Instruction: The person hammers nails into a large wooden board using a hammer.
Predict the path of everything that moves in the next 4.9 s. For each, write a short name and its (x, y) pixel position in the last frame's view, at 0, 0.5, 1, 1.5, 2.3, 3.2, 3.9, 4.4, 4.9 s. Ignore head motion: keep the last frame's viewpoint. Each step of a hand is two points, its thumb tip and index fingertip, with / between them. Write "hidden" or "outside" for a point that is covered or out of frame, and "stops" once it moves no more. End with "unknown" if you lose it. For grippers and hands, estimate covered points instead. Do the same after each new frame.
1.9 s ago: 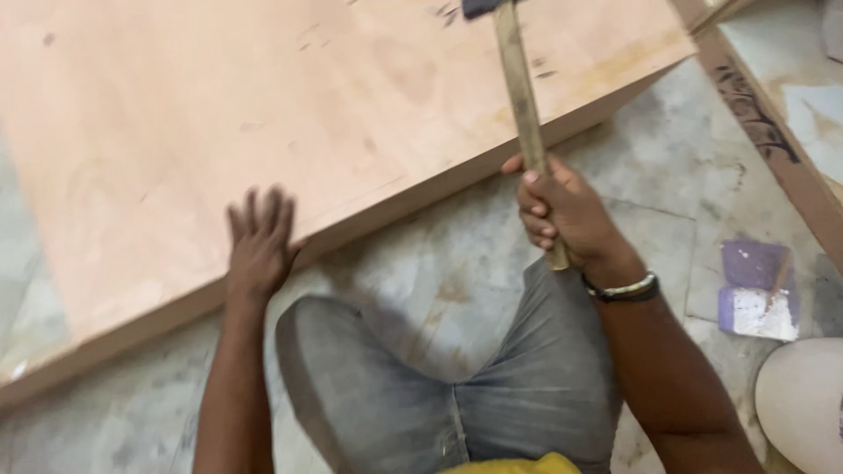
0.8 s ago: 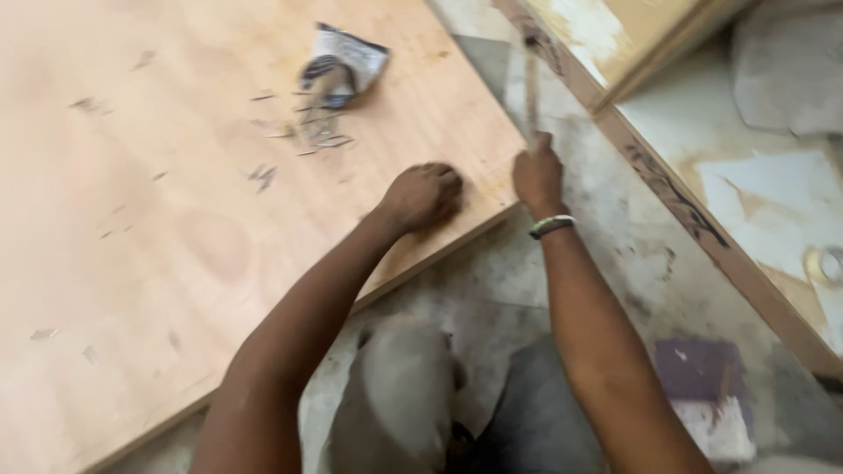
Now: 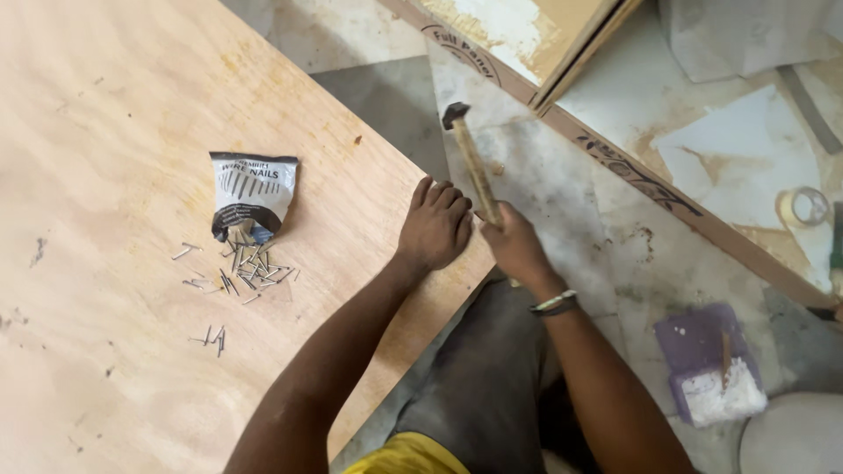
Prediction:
wooden-handled hammer: (477, 174) (487, 139) (523, 85) (471, 93) (476, 34) (471, 186) (391, 160) (443, 141) (428, 131)
left hand: (467, 217)/(465, 205) (471, 207)/(470, 193) (469, 224)/(469, 209) (454, 200)/(421, 161) (398, 180)/(349, 186) (338, 184)/(334, 195) (267, 266)/(288, 257) (285, 277)/(279, 277) (278, 284)/(272, 285)
right hand: (486, 224)/(489, 210) (492, 154)/(486, 159) (543, 111)/(522, 117) (488, 121)/(471, 123) (491, 71)/(476, 73) (499, 186)/(495, 204) (427, 158)/(421, 175) (473, 148)/(465, 161) (463, 144)/(451, 157)

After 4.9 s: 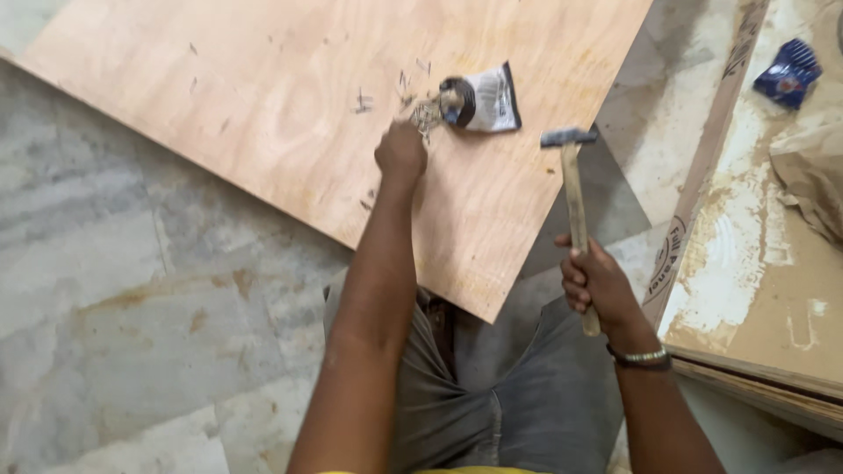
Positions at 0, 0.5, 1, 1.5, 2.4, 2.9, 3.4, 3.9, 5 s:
wooden-handled hammer: (577, 217) (656, 159) (611, 201) (697, 206) (633, 212) (634, 218) (635, 224) (653, 238) (590, 223)
left hand: (411, 138)/(409, 135) (660, 225)/(652, 169) (671, 336)/(670, 252) (642, 259)/(598, 198) (628, 245)/(583, 199) (656, 284)/(607, 205) (663, 349)/(652, 246) (661, 312)/(658, 223) (412, 159)/(413, 161)
right hand: (575, 250)/(560, 245) (585, 222)/(589, 198) (634, 257)/(602, 236) (622, 233)/(608, 222) (602, 233)/(575, 222) (617, 238)/(593, 223) (612, 255)/(593, 244) (588, 253)/(576, 248) (570, 237)/(569, 239)

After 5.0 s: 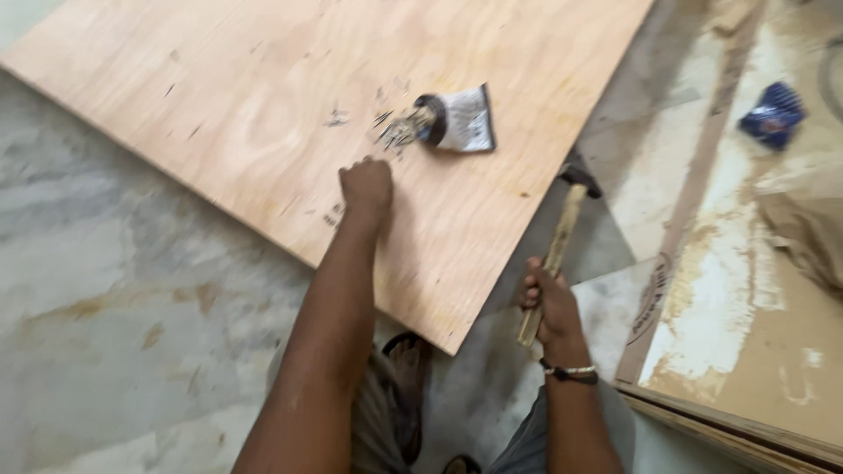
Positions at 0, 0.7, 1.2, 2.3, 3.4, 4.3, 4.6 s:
wooden-handled hammer: (557, 248) (576, 108) (579, 351) (578, 293) (555, 276) (643, 270) (593, 282)
left hand: (378, 173)/(381, 176) (439, 183)/(442, 183) (509, 213)/(512, 212) (522, 223)/(522, 220) (520, 226)/(519, 220) (519, 240)/(518, 196) (520, 240)/(520, 202)
right hand: (535, 262)/(535, 264) (548, 206)/(530, 197) (563, 377)/(560, 373) (575, 341)/(566, 323) (567, 327)/(565, 314) (646, 316)/(602, 311) (602, 297)/(571, 298)

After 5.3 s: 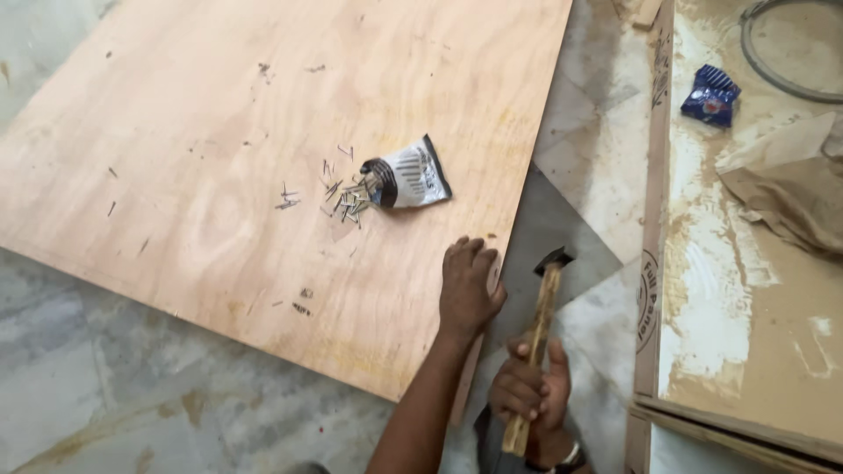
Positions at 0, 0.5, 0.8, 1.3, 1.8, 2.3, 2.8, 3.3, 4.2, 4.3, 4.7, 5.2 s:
wooden-handled hammer: (539, 336) (701, 319) (498, 271) (628, 286) (575, 272) (579, 271) (581, 269) (582, 271) (570, 269) (573, 270) (563, 267) (564, 267)
right hand: (557, 334)/(527, 343) (674, 313)/(647, 293) (525, 332)/(491, 329) (621, 301)/(604, 297) (573, 297)/(550, 295) (573, 295)/(550, 294) (575, 295)/(551, 293) (576, 293)/(553, 292) (564, 293)/(541, 293) stops

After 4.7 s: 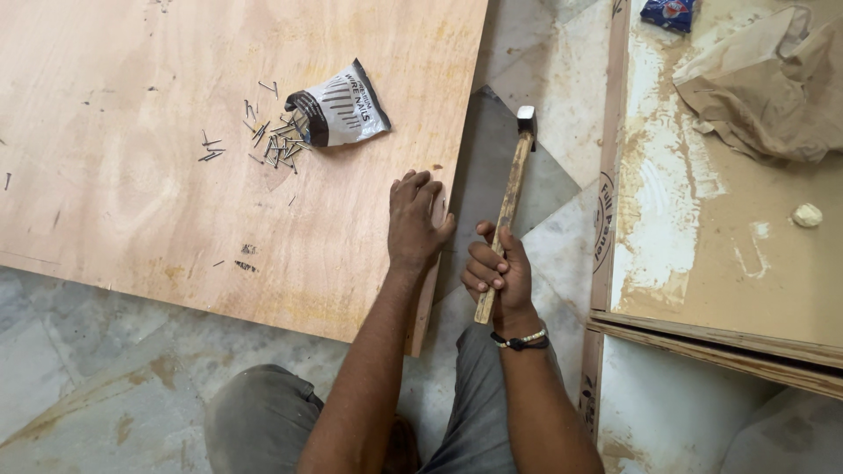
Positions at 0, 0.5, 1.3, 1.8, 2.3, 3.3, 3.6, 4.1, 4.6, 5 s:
wooden-handled hammer: (510, 201) (512, 201) (497, 232) (521, 242) (585, 187) (502, 197) (504, 210) (507, 225) (489, 245) (488, 252)
left hand: (449, 217)/(437, 185) (447, 214)/(434, 182) (451, 223)/(385, 178) (450, 218)/(388, 177) (441, 200)/(385, 174) (449, 221)/(388, 179) (451, 222)/(391, 180) (451, 220)/(393, 180) stops
right hand: (508, 226)/(484, 231) (510, 225)/(486, 230) (496, 252)/(489, 243) (506, 258)/(497, 257) (588, 233)/(558, 221) (511, 215)/(489, 217) (510, 223)/(489, 226) (515, 244)/(501, 256) (487, 253)/(477, 259) (485, 260)/(475, 266)

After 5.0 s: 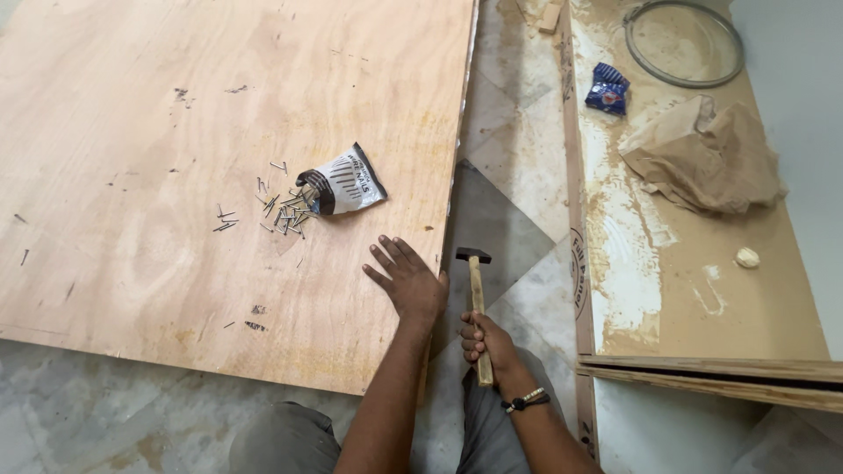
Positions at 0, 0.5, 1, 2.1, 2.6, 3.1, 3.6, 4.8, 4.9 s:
wooden-handled hammer: (477, 305) (479, 305) (490, 307) (469, 311) (472, 295) (516, 261) (471, 304) (495, 280) (511, 256)
left hand: (442, 274)/(392, 240) (443, 278)/(393, 244) (444, 282)/(394, 251) (440, 278)/(395, 245) (446, 281)/(396, 246) (447, 280)/(398, 245) (446, 281)/(399, 246) (441, 291)/(391, 262) (442, 296)/(392, 266)
right hand: (475, 313)/(466, 319) (474, 303)/(468, 308) (489, 312)/(476, 318) (475, 325)/(460, 330) (482, 338)/(488, 332) (514, 337)/(516, 331) (496, 331)/(499, 321) (504, 325)/(508, 324) (506, 323)/(507, 311)

